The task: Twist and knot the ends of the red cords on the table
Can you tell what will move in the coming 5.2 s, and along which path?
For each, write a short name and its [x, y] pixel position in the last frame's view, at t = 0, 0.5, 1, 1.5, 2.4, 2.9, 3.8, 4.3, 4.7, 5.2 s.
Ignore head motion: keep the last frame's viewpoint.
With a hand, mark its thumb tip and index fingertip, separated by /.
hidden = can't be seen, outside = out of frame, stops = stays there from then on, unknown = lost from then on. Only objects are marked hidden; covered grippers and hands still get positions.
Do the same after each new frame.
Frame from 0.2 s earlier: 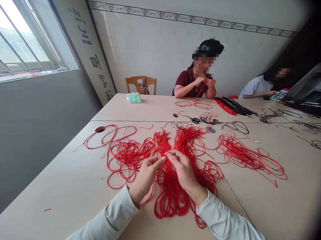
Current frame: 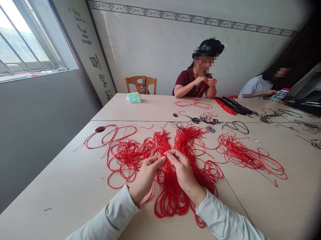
left hand: [167, 157]/[164, 166] [171, 157]/[165, 167] [167, 155]/[163, 164] [168, 156]/[164, 164] [166, 156]/[165, 162] [165, 154]/[168, 156] [166, 155]/[168, 159] [167, 156]/[167, 160] [168, 157]/[168, 163] [166, 155]/[165, 161]

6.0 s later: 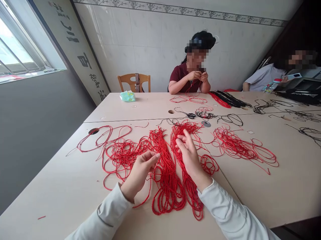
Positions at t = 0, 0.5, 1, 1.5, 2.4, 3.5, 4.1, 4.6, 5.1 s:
left hand: [161, 154]/[159, 161] [159, 154]/[160, 159] [158, 158]/[161, 157] [161, 154]/[159, 161] [160, 153]/[159, 159] [162, 157]/[160, 167] [158, 158]/[147, 166] [158, 161]/[149, 169] [158, 154]/[148, 164]
right hand: [177, 140]/[180, 130] [164, 153]/[162, 156] [165, 152]/[165, 156] [164, 154]/[163, 157] [163, 156]/[163, 157] [163, 154]/[164, 156] [162, 157]/[162, 159] [160, 156]/[161, 159] [163, 154]/[163, 158]

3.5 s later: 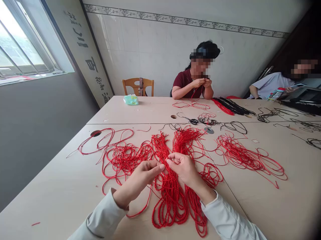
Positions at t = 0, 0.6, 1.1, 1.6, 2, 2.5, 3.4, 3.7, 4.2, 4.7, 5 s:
red cord: [165, 164] [162, 162] [161, 163] [161, 160] [161, 160] [154, 162] [162, 166] [162, 167] [163, 165] [154, 159] [149, 161]
left hand: [165, 164]/[162, 175] [161, 165]/[149, 173] [160, 168]/[151, 176] [160, 161]/[150, 171] [161, 160]/[150, 171] [147, 150]/[148, 157] [165, 166]/[163, 171] [166, 167]/[162, 172] [165, 166]/[164, 169] [155, 157]/[152, 163] [150, 153]/[149, 156]
right hand: [166, 160]/[167, 163] [164, 163]/[165, 166] [163, 162]/[164, 166] [166, 160]/[166, 164] [167, 159]/[167, 163] [175, 154]/[177, 159] [165, 166]/[166, 166] [164, 168]/[166, 169] [165, 165]/[167, 166] [178, 151]/[177, 150] [152, 179]/[151, 170]

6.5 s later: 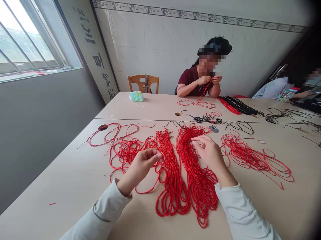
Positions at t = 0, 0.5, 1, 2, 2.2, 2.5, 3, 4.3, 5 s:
red cord: [161, 156] [165, 158] [167, 157] [166, 159] [166, 158] [167, 158] [167, 158] [164, 157] [169, 158]
left hand: [165, 156]/[162, 160] [165, 157]/[163, 164] [168, 159]/[166, 162] [168, 160]/[166, 163] [167, 159]/[164, 164] [169, 160]/[166, 165] [169, 160]/[166, 160] [164, 156]/[160, 157] [170, 160]/[164, 162]
right hand: [194, 143]/[192, 143] [171, 160]/[168, 161] [169, 158]/[166, 158] [167, 159]/[166, 158] [168, 159]/[166, 158] [169, 159]/[169, 157] [171, 158]/[169, 157] [181, 149]/[179, 144] [173, 152]/[172, 158]

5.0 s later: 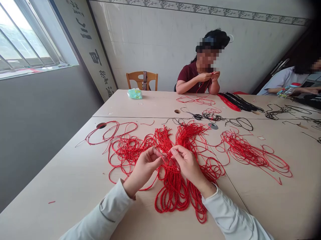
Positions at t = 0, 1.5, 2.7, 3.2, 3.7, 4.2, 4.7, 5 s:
red cord: [168, 156] [164, 156] [169, 163] [172, 165] [168, 158] [162, 154] [165, 155] [165, 157]
left hand: [168, 158]/[163, 160] [166, 155]/[163, 161] [171, 162]/[171, 167] [174, 165]/[173, 172] [170, 160]/[167, 167] [159, 149]/[162, 157] [165, 155]/[165, 159] [168, 158]/[166, 165]
right hand: [172, 150]/[170, 155] [166, 155]/[166, 158] [176, 147]/[178, 154] [180, 144]/[183, 151] [173, 149]/[172, 152] [166, 158]/[168, 166] [169, 155]/[170, 161] [167, 157]/[166, 157]

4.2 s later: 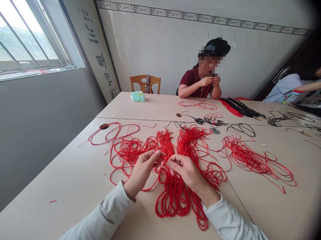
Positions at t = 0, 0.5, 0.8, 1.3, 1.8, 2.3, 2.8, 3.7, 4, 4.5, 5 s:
red cord: [165, 157] [168, 158] [168, 160] [169, 161] [168, 160] [168, 162] [169, 162] [168, 162] [168, 162] [165, 158] [156, 151]
left hand: [162, 151]/[164, 160] [167, 158]/[168, 162] [170, 161]/[168, 168] [171, 162]/[169, 167] [169, 159]/[168, 164] [170, 160]/[166, 166] [172, 162]/[169, 165] [171, 161]/[167, 165] [171, 162]/[167, 166] [165, 156]/[161, 162] [155, 146]/[154, 152]
right hand: [168, 161]/[170, 169] [171, 158]/[172, 164] [170, 160]/[168, 160] [171, 158]/[170, 160] [170, 160]/[170, 160] [168, 163]/[169, 166] [170, 162]/[173, 165] [169, 164]/[171, 166] [169, 164]/[171, 167] [170, 159]/[169, 163] [180, 157]/[175, 156]

